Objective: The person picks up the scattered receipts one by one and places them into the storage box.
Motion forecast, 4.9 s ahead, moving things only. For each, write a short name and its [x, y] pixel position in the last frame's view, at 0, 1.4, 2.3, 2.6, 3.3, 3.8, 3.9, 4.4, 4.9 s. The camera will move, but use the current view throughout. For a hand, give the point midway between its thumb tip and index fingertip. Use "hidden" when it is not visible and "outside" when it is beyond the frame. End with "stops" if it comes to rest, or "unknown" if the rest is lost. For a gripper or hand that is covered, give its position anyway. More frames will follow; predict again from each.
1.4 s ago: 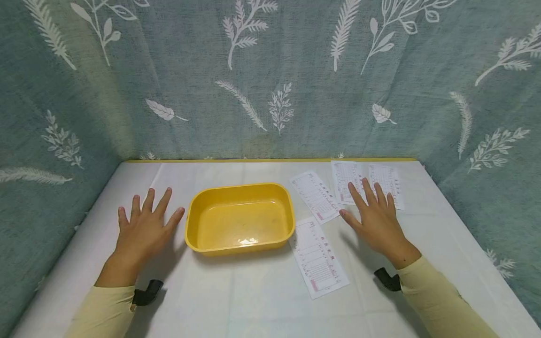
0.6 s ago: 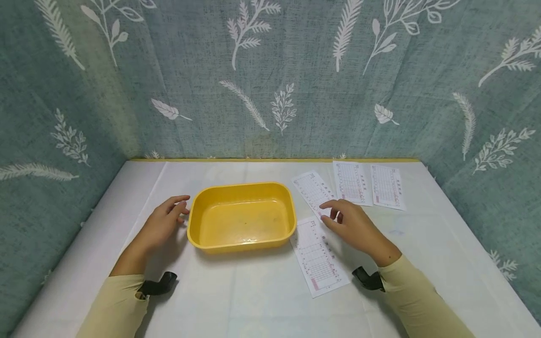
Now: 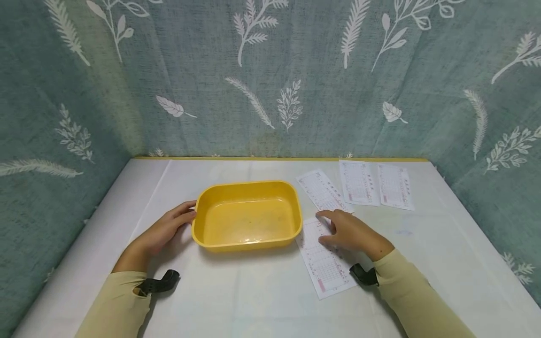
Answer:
white receipt with red print: [325, 257] [326, 258] [328, 256] [330, 252] [338, 232] [336, 213] [334, 213] [322, 212] [310, 216]
right hand: [311, 226] [312, 231] [313, 225] [315, 217] [327, 207] [334, 190] [335, 190] [328, 192] [316, 200]

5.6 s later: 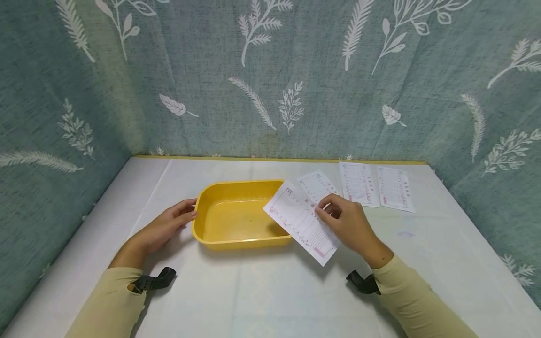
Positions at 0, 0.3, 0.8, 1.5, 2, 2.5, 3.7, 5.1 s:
white receipt with red print: [303, 223] [303, 221] [283, 211] [252, 219] [247, 220] [246, 224] stops
right hand: [310, 210] [312, 208] [291, 195] [255, 202] [249, 204] [250, 209] [295, 187] [322, 194]

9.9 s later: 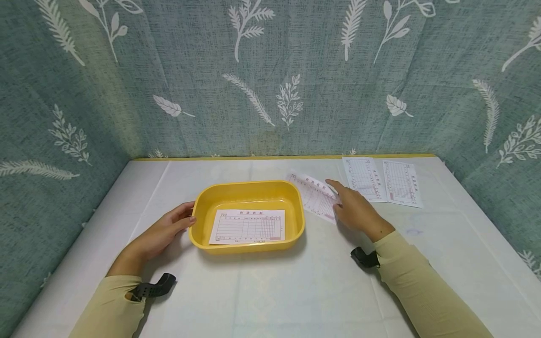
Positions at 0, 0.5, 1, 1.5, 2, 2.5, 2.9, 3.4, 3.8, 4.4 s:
white receipt with red print: [317, 197] [315, 194] [316, 188] [313, 180] [311, 174] [305, 171] [294, 182] [278, 197] [271, 210] [270, 207]
right hand: [322, 193] [324, 194] [325, 188] [329, 181] [330, 177] [327, 176] [319, 184] [305, 195] [295, 202] [290, 203]

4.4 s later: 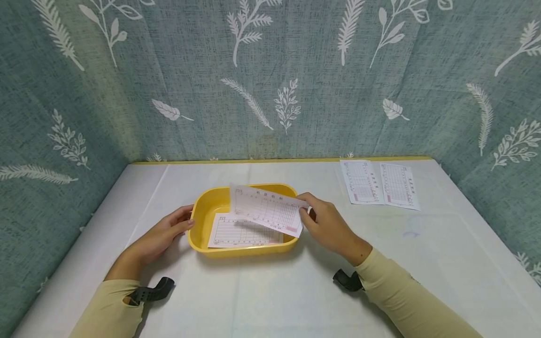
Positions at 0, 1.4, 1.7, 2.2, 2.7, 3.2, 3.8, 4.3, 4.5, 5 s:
white receipt with red print: [268, 209] [257, 218] [258, 218] [256, 220] [254, 220] [253, 221] [250, 223] stops
right hand: [288, 205] [277, 208] [277, 209] [276, 213] [276, 214] [275, 217] [274, 218] [277, 218] [277, 215] [278, 205]

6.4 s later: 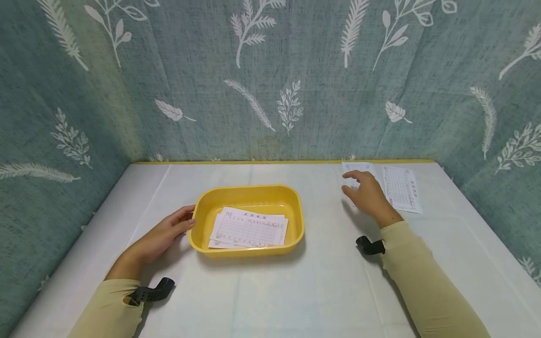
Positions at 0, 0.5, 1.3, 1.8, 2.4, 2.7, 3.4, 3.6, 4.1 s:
white receipt with red print: [361, 177] [361, 177] [364, 183] [358, 184] [352, 187] [354, 187] [351, 184] [348, 186] [342, 184]
right hand: [335, 182] [346, 182] [354, 183] [349, 186] [351, 189] [351, 189] [355, 183] [355, 183] [351, 179]

